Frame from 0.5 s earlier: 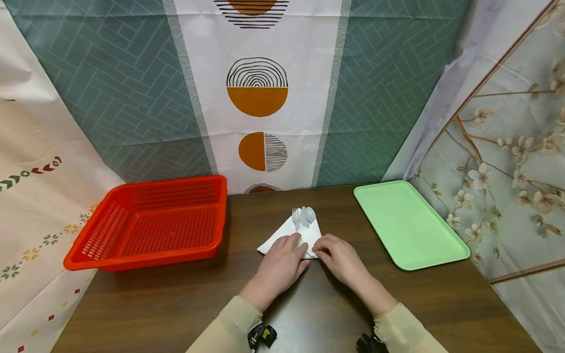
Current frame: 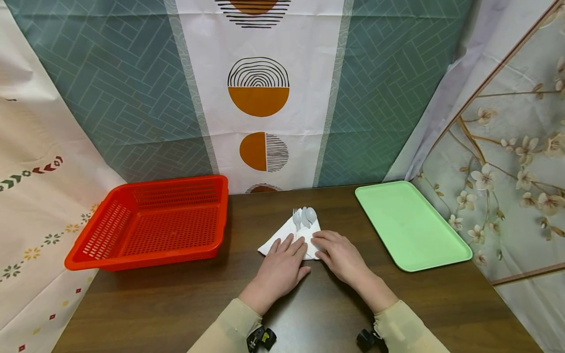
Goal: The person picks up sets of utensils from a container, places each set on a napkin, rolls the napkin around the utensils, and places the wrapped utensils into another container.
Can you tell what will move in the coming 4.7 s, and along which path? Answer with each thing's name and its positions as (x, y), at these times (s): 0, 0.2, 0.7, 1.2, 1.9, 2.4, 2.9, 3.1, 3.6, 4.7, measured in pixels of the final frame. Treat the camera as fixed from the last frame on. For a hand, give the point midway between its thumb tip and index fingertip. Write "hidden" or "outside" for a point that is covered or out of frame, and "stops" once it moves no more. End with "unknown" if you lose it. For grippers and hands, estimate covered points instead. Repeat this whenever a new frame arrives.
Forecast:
white paper napkin: (295, 234) (295, 234) (294, 234) (296, 236) (292, 243) (292, 243) (292, 243) (292, 243) (293, 241) (306, 237)
left hand: (306, 257) (305, 257) (303, 257) (297, 254) (267, 247) (269, 253) (270, 245) (269, 248) (272, 252) (293, 249)

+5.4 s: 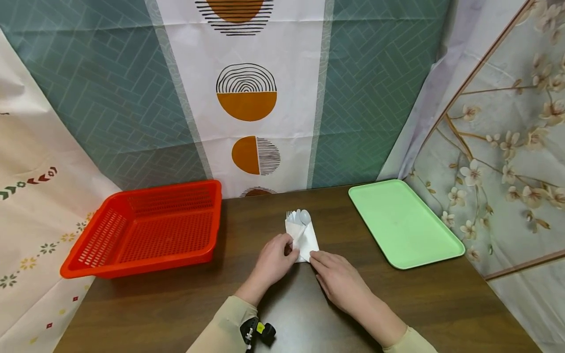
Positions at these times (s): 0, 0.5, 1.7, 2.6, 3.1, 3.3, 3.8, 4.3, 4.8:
left hand: (291, 253) (301, 249) (307, 255) (305, 266) stops
right hand: (311, 268) (309, 268) (322, 261) (316, 262) (314, 259) (315, 260) (315, 260) (313, 255) (308, 247)

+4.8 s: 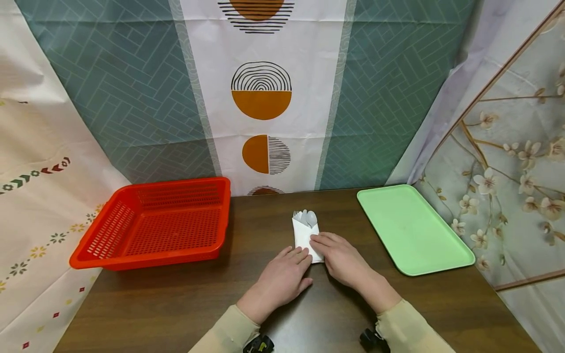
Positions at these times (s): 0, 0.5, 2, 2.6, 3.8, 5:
left hand: (309, 270) (309, 270) (305, 268) (304, 272) (297, 247) (296, 248)
right hand: (315, 248) (315, 245) (320, 261) unknown

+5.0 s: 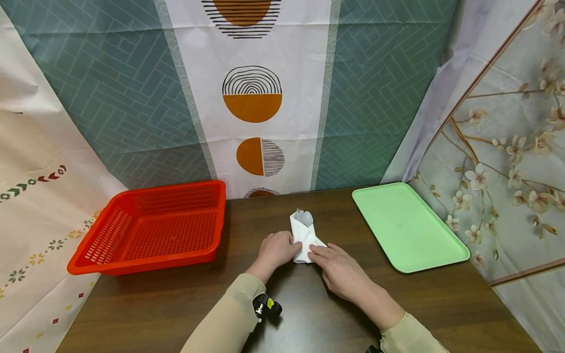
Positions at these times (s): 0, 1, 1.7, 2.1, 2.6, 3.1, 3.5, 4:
white paper napkin: (305, 240) (308, 242) (311, 241) (308, 241) (303, 239) (299, 234) (296, 229) (297, 228)
plastic fork, knife and spoon set: (304, 219) (308, 219) (316, 217) (313, 215) (305, 210) (299, 205) (294, 201) (295, 198)
left hand: (292, 248) (297, 246) (303, 244) (302, 238) (301, 236) (296, 233) (294, 229) (293, 227)
right hand: (315, 262) (313, 266) (313, 271) (312, 269) (310, 262) (306, 252) (305, 243) (306, 240)

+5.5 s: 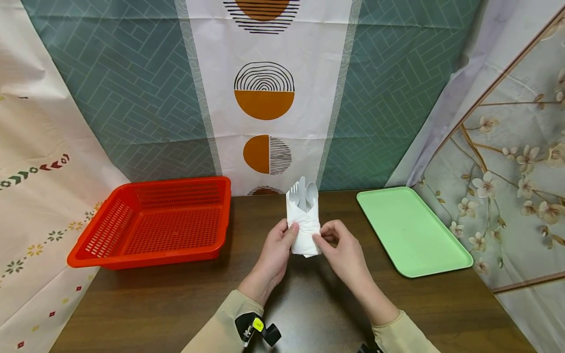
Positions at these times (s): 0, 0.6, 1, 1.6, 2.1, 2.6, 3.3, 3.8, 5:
white paper napkin: (304, 227) (305, 228) (305, 229) (302, 229) (300, 229) (295, 228) (271, 226) (240, 217) (194, 212)
plastic fork, knife and spoon set: (303, 195) (303, 197) (302, 199) (300, 200) (298, 200) (296, 198) (275, 195) (245, 186) (197, 182)
left hand: (298, 223) (299, 224) (300, 227) (304, 229) (304, 229) (297, 229) (270, 228) (238, 219) (189, 212)
right hand: (315, 237) (315, 236) (315, 236) (314, 237) (312, 238) (307, 239) (299, 231) (271, 243) (215, 259)

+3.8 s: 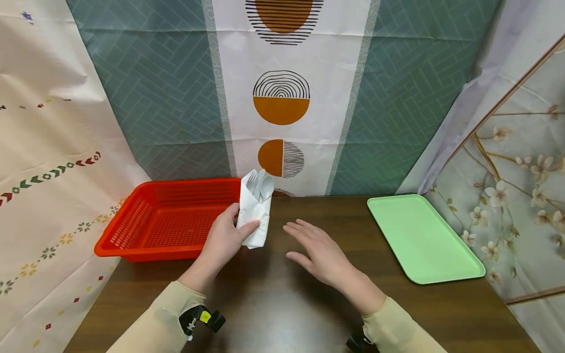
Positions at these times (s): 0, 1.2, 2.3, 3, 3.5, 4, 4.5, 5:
white paper napkin: (254, 216) (211, 210) (218, 220) (220, 224) stops
plastic fork, knife and spoon set: (260, 186) (215, 182) (226, 203) (227, 212) (227, 212) stops
left hand: (252, 218) (206, 210) (211, 221) (213, 230) (213, 231) (213, 230) (208, 224) (212, 237)
right hand: (283, 242) (230, 255) stops

